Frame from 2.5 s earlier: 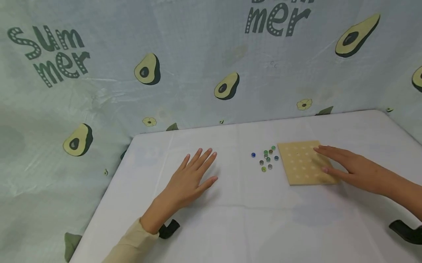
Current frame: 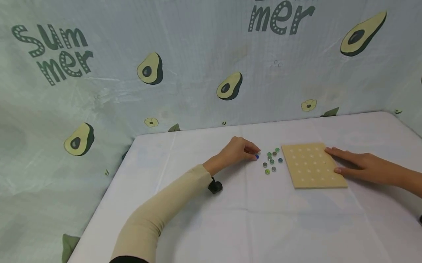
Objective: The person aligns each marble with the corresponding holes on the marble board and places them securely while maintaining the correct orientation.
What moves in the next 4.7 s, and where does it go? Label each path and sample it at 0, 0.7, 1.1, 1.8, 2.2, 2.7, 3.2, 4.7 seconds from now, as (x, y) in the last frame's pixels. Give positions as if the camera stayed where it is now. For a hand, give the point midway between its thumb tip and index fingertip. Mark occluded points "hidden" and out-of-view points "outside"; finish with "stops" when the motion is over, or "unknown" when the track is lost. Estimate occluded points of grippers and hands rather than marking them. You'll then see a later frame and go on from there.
dark blue glass marble: (257, 156) (259, 155) (264, 150) (285, 143) (289, 140) (298, 146) (293, 147) (292, 150)
left hand: (256, 155) (256, 156) (261, 150) (282, 143) (286, 140) (295, 146) (292, 147) (274, 139)

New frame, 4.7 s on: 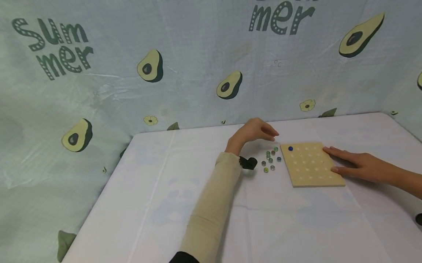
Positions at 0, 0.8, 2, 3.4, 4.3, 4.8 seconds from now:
gray-brown glass marble: (264, 164) (264, 164) (265, 163) (273, 155) (289, 149) (291, 148)
left hand: (273, 138) (260, 158) (263, 164) (271, 156) (286, 151) (289, 148)

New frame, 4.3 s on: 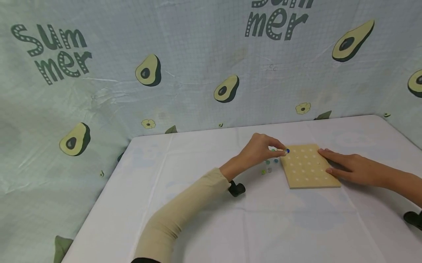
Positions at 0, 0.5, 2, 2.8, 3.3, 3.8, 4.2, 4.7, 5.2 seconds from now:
gray-brown glass marble: (286, 151) (287, 150) (291, 138) (295, 149) stops
left hand: (282, 152) (285, 150) (288, 139) (293, 149) (293, 150) (293, 150) (282, 140) (259, 151) (257, 167)

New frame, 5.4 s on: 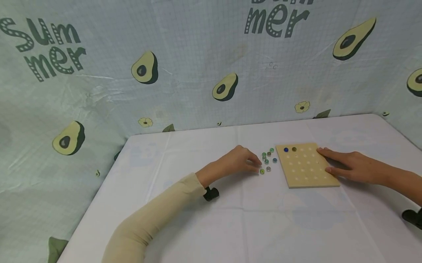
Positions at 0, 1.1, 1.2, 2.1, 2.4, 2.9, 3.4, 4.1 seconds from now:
yellow-green glass marble: (262, 171) (263, 172) (263, 173) (264, 170) (266, 167) (266, 159) (267, 157) (276, 151)
left hand: (257, 169) (260, 173) (260, 173) (262, 170) (263, 168) (264, 161) (265, 159) (275, 153)

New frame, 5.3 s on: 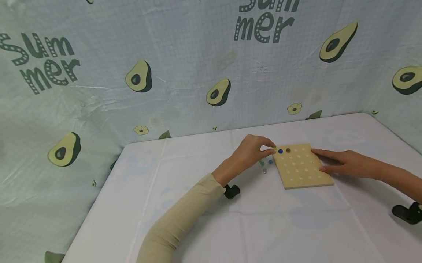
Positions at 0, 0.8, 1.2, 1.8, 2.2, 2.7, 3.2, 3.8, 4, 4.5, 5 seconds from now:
yellow-green glass marble: (274, 149) (280, 146) (287, 145) (289, 142) (295, 142) (296, 144) (294, 147) stops
left hand: (272, 150) (278, 148) (285, 147) (287, 143) (292, 144) (293, 145) (292, 147) (293, 149) (293, 150) (279, 144) (263, 158)

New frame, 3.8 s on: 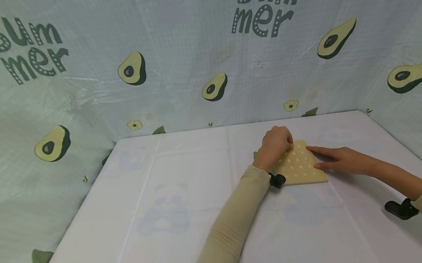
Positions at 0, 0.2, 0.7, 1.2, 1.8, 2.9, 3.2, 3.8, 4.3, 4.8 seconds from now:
clear grayish glass marble: (260, 168) (260, 168) (260, 168) (260, 168) (260, 168) (261, 168) (262, 170) (266, 168) (269, 164) (271, 162)
left hand: (289, 146) (289, 147) (276, 140) (259, 155) (258, 168) (258, 170) (259, 171) (263, 169) (266, 166) (267, 163)

